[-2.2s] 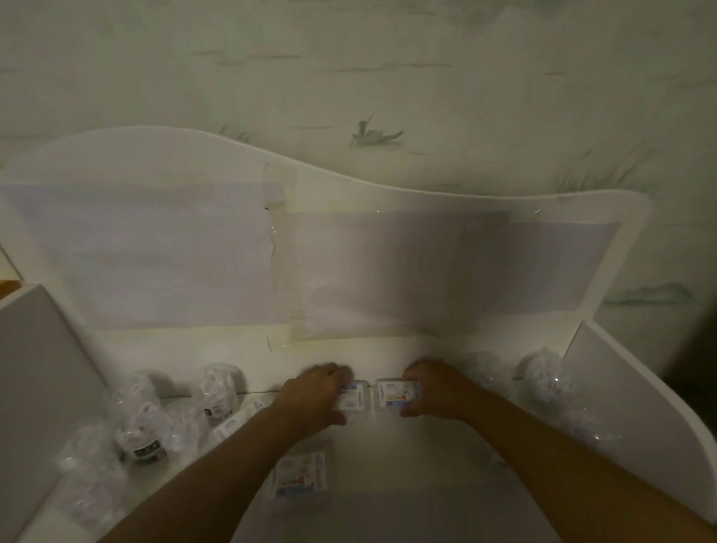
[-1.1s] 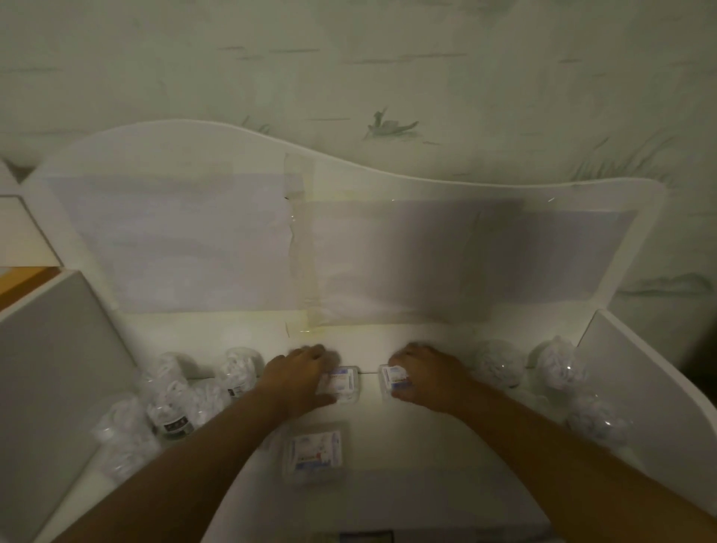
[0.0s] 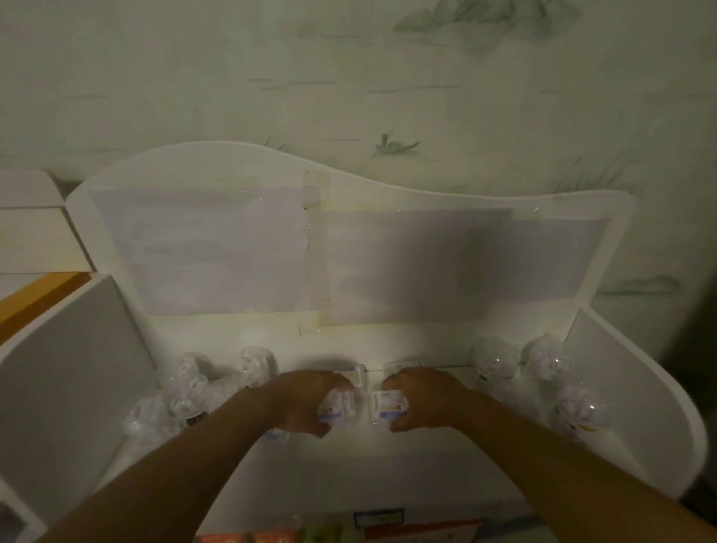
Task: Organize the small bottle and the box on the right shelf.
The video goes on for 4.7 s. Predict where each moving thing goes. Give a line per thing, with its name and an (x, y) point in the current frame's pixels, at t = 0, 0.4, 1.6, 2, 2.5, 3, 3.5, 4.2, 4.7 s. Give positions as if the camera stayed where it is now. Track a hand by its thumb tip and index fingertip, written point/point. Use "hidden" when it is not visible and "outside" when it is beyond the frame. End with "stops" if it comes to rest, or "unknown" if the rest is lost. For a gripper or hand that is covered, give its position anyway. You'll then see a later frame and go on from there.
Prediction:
small clear box with blue label: (390, 406) (415, 406) stops
small clear box with blue label: (337, 406) (356, 414) (351, 412) stops
small clear box with blue label: (277, 433) (277, 433) (277, 433) (277, 433) (277, 433) (270, 426) (269, 437) (354, 432) (420, 448)
small clear box with blue label: (287, 387) (287, 387) (287, 387) (287, 387) (296, 394) (290, 393) (294, 392) (304, 397) (350, 461)
left hand: (332, 423)/(354, 377) (352, 432)/(374, 384) (349, 430)/(359, 385) (349, 433)/(357, 385) (298, 393)/(309, 371) (293, 395)/(307, 379) (304, 400)/(308, 374) (302, 416)/(319, 373) (350, 484)/(359, 427)
right hand: (387, 425)/(383, 387) (413, 422)/(401, 380) (410, 425)/(400, 380) (411, 429)/(402, 381) (332, 420)/(327, 387) (280, 442)/(284, 405) (276, 467)/(288, 414) (362, 454)/(361, 400) (431, 469)/(417, 416)

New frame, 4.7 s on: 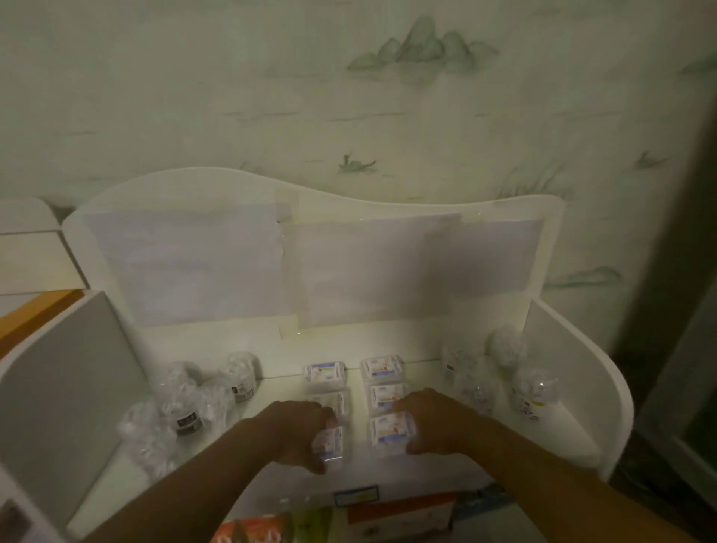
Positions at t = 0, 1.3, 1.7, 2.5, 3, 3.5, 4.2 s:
small clear bottle with black label: (175, 378) (175, 378) (175, 378) (175, 378) (175, 378) (192, 372) (216, 371)
small clear bottle with black label: (183, 409) (183, 409) (183, 409) (183, 409) (183, 409) (200, 398) (219, 401)
small clear bottle with black label: (240, 376) (240, 376) (240, 376) (240, 376) (236, 375) (245, 377) (267, 376)
small clear bottle with black label: (216, 403) (216, 403) (216, 403) (216, 403) (214, 414) (228, 417) (249, 420)
small clear bottle with black label: (140, 423) (140, 423) (140, 423) (148, 421) (152, 420) (183, 413) (210, 416)
small clear bottle with black label: (156, 452) (156, 452) (156, 452) (156, 452) (156, 452) (181, 447) (202, 453)
left hand: (327, 464)/(336, 416) (339, 461)/(341, 412) (283, 413)/(285, 387) (170, 388)/(169, 374) (141, 384)/(150, 378) (178, 385)/(179, 370) (209, 380)/(204, 366)
right hand: (401, 447)/(389, 403) (399, 433)/(395, 394) (349, 408)/(346, 383) (186, 393)/(210, 358) (199, 390)/(218, 362) (205, 383)/(226, 361) (234, 379)/(250, 360)

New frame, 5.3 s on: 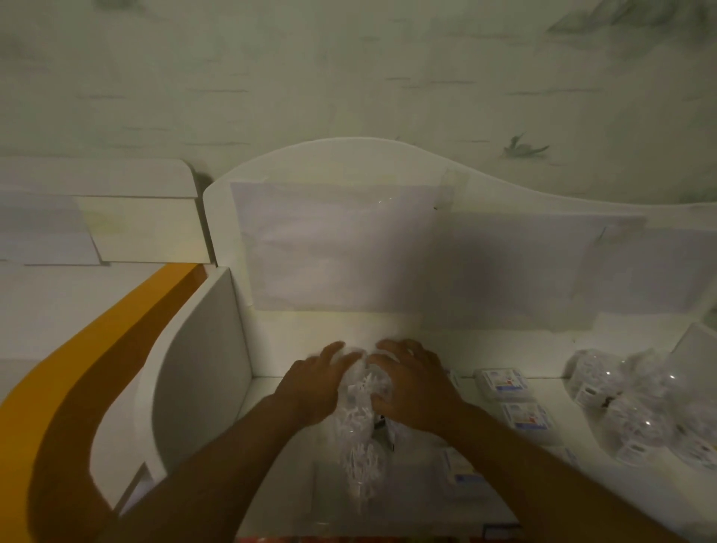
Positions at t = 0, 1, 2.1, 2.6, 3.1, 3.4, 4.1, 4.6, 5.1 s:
small clear bottle with black label: (352, 363) (293, 379) (287, 369) stops
small clear bottle with black label: (369, 386) (342, 371) (335, 375) stops
small clear bottle with black label: hidden hidden (396, 370) (396, 371) (359, 367) (344, 399) (324, 419) (328, 412) (331, 409)
small clear bottle with black label: (355, 421) (352, 421) (352, 421) (352, 415) (287, 412) (275, 418) stops
left hand: (341, 387)/(361, 345) (297, 375)/(309, 339) (366, 402)/(372, 378) (350, 433)/(372, 389) (282, 423)/(302, 375) (270, 428)/(288, 379) (276, 427)/(289, 379) (280, 423)/(290, 376) (285, 418)/(292, 373)
right hand: (370, 392)/(368, 355) (335, 380)/(342, 345) (384, 376)/(391, 346) (386, 378)/(394, 349) (345, 366)/(352, 331) (327, 395)/(335, 360) (305, 419)/(317, 380) (312, 419)/(320, 364) (325, 423)/(322, 373)

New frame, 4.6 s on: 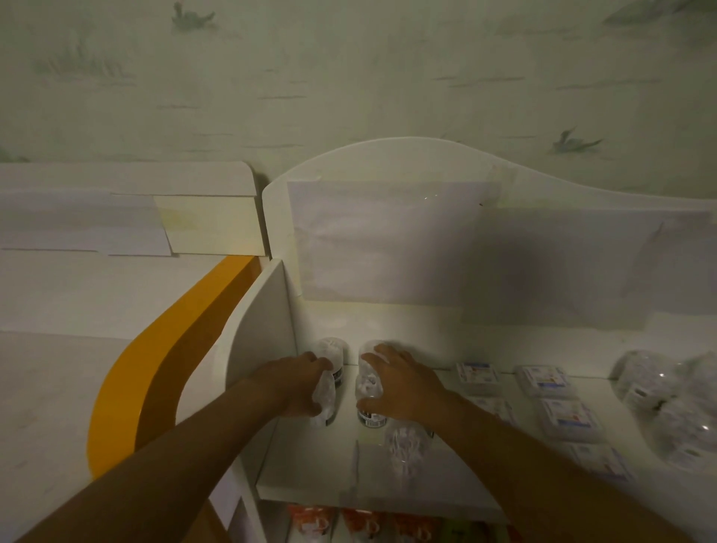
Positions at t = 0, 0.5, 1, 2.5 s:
small clear bottle with black label: (441, 413) (441, 413) (441, 413) (381, 439)
small clear bottle with black label: (406, 448) (406, 448) (406, 448) (316, 431)
left hand: (327, 404)/(335, 362) (332, 399)/(338, 359) (360, 380)/(363, 345) (333, 445)/(330, 392)
right hand: (357, 402)/(363, 352) (368, 406)/(365, 360) (378, 383)/(383, 346) (374, 460)/(370, 401)

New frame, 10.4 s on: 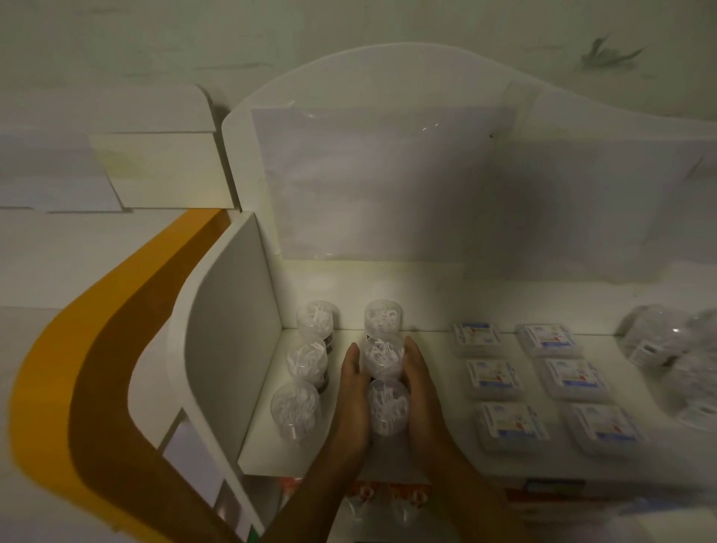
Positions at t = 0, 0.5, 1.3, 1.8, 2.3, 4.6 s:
small clear box with blue label: (511, 423) (511, 423) (511, 423) (513, 413) (511, 411) (496, 411)
left hand: (379, 360)/(370, 340) (392, 332)/(390, 295) (476, 365)/(466, 334) (477, 351)/(467, 325) (470, 358)/(461, 322) (466, 350)/(448, 323)
right hand: (401, 348)/(392, 336) (406, 328)/(403, 313) (496, 366)/(501, 335) (507, 347)/(510, 324) (508, 340)/(508, 318) (492, 345)/(492, 324)

